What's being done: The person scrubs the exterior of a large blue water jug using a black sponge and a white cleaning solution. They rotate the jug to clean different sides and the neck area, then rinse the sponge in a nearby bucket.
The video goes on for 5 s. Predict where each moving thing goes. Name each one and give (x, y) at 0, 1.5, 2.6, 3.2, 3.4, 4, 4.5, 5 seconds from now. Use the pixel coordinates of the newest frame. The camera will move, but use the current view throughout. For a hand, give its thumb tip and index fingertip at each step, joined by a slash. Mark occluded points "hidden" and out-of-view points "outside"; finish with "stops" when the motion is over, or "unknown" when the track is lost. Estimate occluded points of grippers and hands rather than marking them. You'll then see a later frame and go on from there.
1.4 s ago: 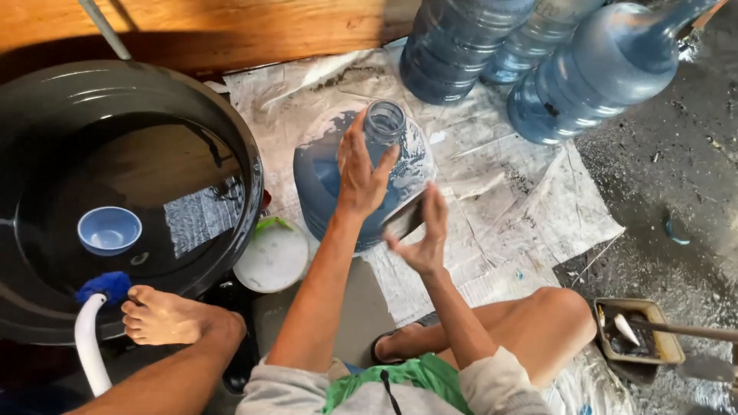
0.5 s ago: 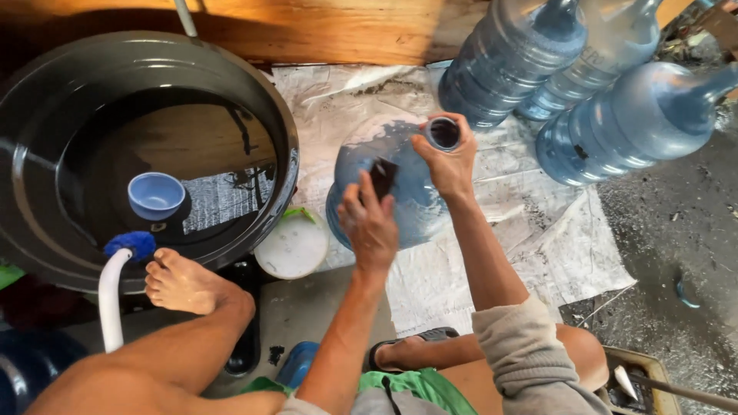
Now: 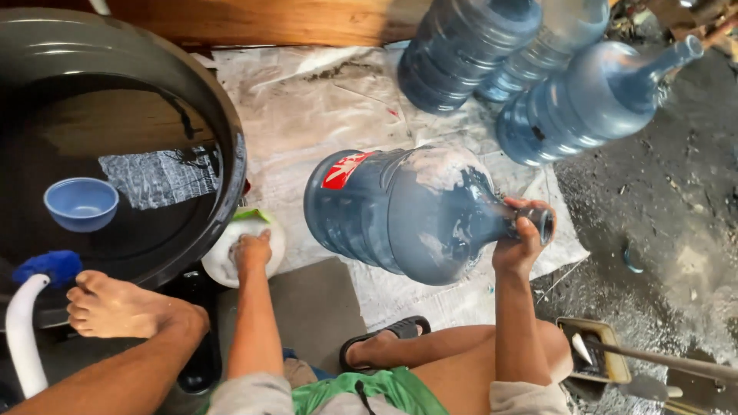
large blue water jug: (413, 214) (401, 183) (380, 214) (398, 191) (406, 190) (412, 197) (396, 227) (398, 217)
black scrubbing sponge: (246, 246) (413, 210) (420, 149) (383, 146) (391, 206) (387, 166) (409, 146) (406, 144)
left hand: (267, 231)/(248, 241) (425, 225)/(424, 191) (448, 146)/(432, 158) (385, 162)/(374, 125) (399, 216)/(381, 182) (396, 182)/(386, 144) (418, 161)/(414, 127) (417, 160)/(409, 126)
right hand: (524, 217)/(534, 207) (497, 158)/(498, 156) (441, 202)/(452, 192) (497, 173)/(502, 174) (510, 178)/(509, 180) (493, 218)/(498, 209) (514, 222)/(516, 210) (518, 204)/(521, 202)

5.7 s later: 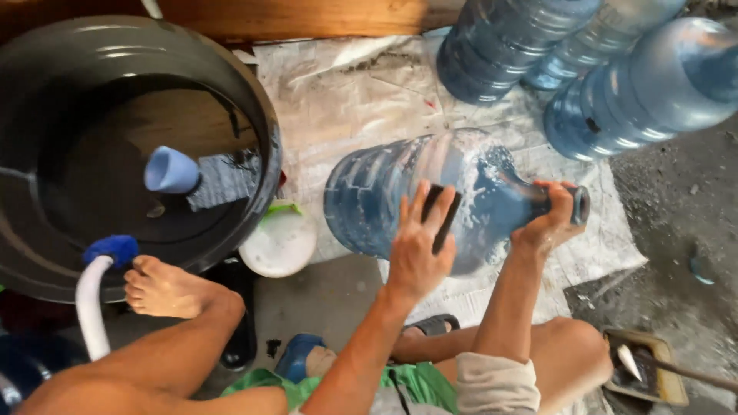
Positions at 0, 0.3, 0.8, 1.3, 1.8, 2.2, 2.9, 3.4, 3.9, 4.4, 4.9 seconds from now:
large blue water jug: (432, 198) (421, 211) (418, 204) (438, 175) (447, 185) (428, 183) (420, 177) (437, 177) (446, 164) (444, 156) (446, 163)
black scrubbing sponge: (441, 217) (451, 127) (461, 199) (444, 236) (414, 240) (423, 174) (425, 182) (426, 190) (423, 209) (516, 177) (507, 187)
left hand: (453, 238)/(452, 186) (454, 154)/(461, 115) (479, 208)/(492, 173) (450, 249)/(461, 217) (434, 252)/(406, 214) (438, 189)/(432, 152) (436, 196)/(435, 162) (426, 179)/(434, 161) (504, 164)/(502, 120) (495, 155)/(501, 123) (504, 154)/(477, 128)
right hand: (560, 183)/(562, 184) (540, 189)/(546, 190) (535, 184)/(542, 183) (516, 178)/(536, 178) (526, 194)/(544, 194) (475, 194)/(501, 191) (450, 136)/(470, 131) (413, 220)/(446, 181) (387, 234)/(440, 190) (494, 190)/(535, 173) (479, 201)/(526, 177)

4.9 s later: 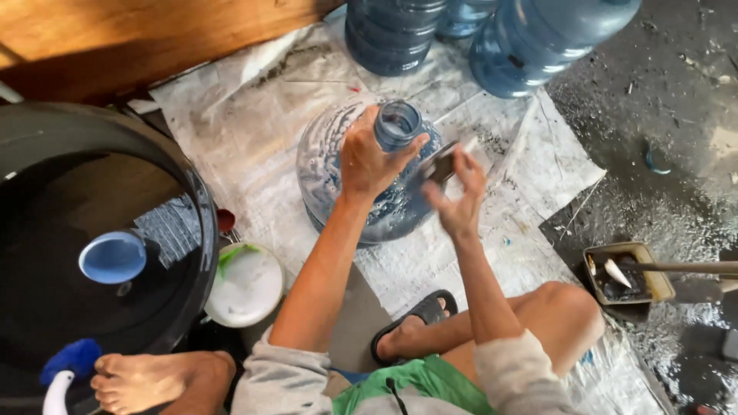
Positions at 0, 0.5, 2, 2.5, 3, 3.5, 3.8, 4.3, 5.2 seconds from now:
large blue water jug: (369, 168) (350, 173) (339, 174) (331, 179) (334, 176) (332, 179) (330, 183) (330, 187) (346, 195)
black scrubbing sponge: (444, 166) (391, 205) (394, 180) (402, 175) (407, 170) (399, 185) (383, 209) (370, 223) (418, 160)
left hand: (422, 141)/(388, 123) (381, 154)/(373, 135) (375, 147)/(360, 131) (366, 148)/(347, 135) (368, 146)/(345, 133) (367, 150)/(344, 136) (361, 153)/(340, 140) (362, 160)/(345, 144) (381, 184)/(370, 149)
right hand: (421, 189)/(459, 150) (362, 238)/(408, 179) (379, 175)/(390, 170) (389, 165)/(400, 164) (396, 158)/(409, 154) (384, 179)/(398, 172) (366, 206)/(381, 193) (347, 229)/(358, 208) (411, 149)/(418, 147)

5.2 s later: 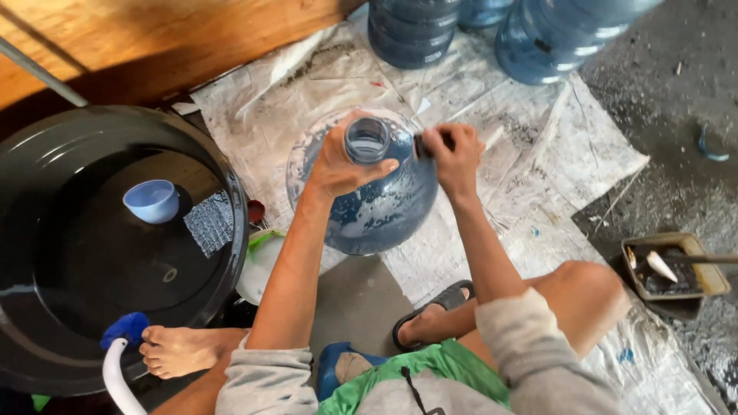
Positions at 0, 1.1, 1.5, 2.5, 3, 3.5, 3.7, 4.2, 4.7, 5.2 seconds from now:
large blue water jug: (362, 179) (352, 192) (352, 192) (456, 175) (452, 183) (458, 170) (457, 168) (437, 182) (437, 214) (433, 194)
black scrubbing sponge: (432, 144) (387, 225) (275, 228) (294, 222) (403, 133) (406, 170) (406, 187) (385, 148) (393, 166) (398, 223)
left hand: (393, 164)/(382, 131) (386, 234)/(371, 204) (293, 237)/(265, 226) (304, 234)/(290, 210) (402, 157)/(396, 133) (414, 195)/(400, 168) (422, 207)/(398, 174) (391, 167)/(375, 143) (400, 174)/(381, 151) (411, 237)/(387, 205)
right hand: (425, 133)/(433, 131) (380, 212)/(383, 182) (324, 167)/(378, 99) (597, 160)/(591, 165) (559, 150)/(560, 152) (573, 151)/(574, 154) (570, 138)/(573, 145) (551, 152)/(544, 143) (571, 181)/(572, 182) (571, 169)/(589, 155)

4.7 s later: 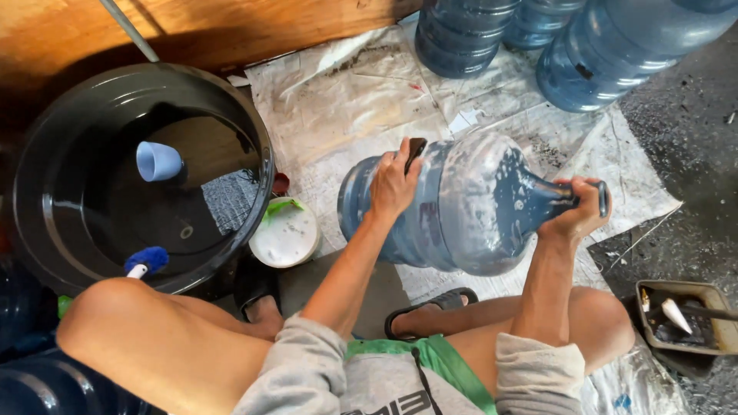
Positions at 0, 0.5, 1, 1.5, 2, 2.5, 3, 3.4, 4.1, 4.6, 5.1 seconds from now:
large blue water jug: (447, 205) (448, 188) (447, 206) (439, 207) (431, 206) (429, 203) (428, 204) (423, 192) stops
black scrubbing sponge: (414, 153) (408, 203) (413, 171) (424, 159) (423, 138) (425, 149) (417, 138) (400, 178) (427, 158) (419, 179) (399, 236)
left hand: (419, 161)/(405, 138) (417, 218)/(400, 184) (422, 187)/(413, 152) (424, 175)/(423, 139) (424, 146)/(425, 129) (424, 162)/(423, 136) (421, 141)/(421, 132) (408, 188)/(399, 159) (429, 170)/(432, 141) (423, 192)/(429, 164) (404, 246)/(408, 222)
right hand: (578, 187)/(580, 189) (581, 178)/(602, 169) (561, 193)/(578, 183) (555, 193)/(572, 183) (538, 186)/(557, 172) (541, 183)/(559, 172) (546, 189)/(561, 179) (540, 203)/(538, 205) (508, 232)/(503, 235) (507, 227)/(509, 234) (532, 223)/(573, 240)

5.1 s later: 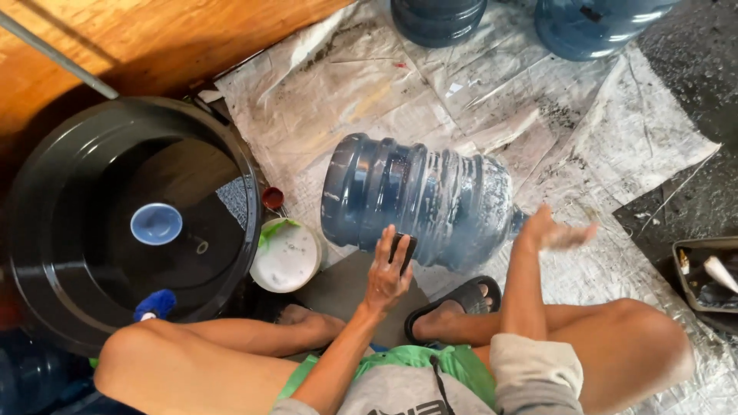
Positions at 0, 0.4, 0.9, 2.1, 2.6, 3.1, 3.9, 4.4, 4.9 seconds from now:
large blue water jug: (420, 202) (422, 206) (419, 215) (415, 217) (412, 204) (411, 199) (401, 204) (402, 186) (411, 186)
black scrubbing sponge: (402, 251) (413, 171) (419, 172) (374, 212) (364, 204) (356, 206) (281, 248) (323, 173) (348, 205)
left hand: (409, 259)/(409, 236) (422, 186)/(415, 150) (426, 182)/(421, 151) (385, 226)/(377, 190) (378, 211)/(367, 183) (369, 219)/(352, 187) (292, 261)/(271, 235) (326, 192)/(315, 156) (354, 225)/(344, 187)
right hand: (549, 209)/(598, 224) (442, 186)/(449, 167) (438, 221)/(446, 195) (429, 210)/(438, 187) (429, 183)/(437, 163) (432, 161)/(435, 141) (456, 235)/(461, 212) (444, 214)/(450, 187) (467, 188)/(470, 165)

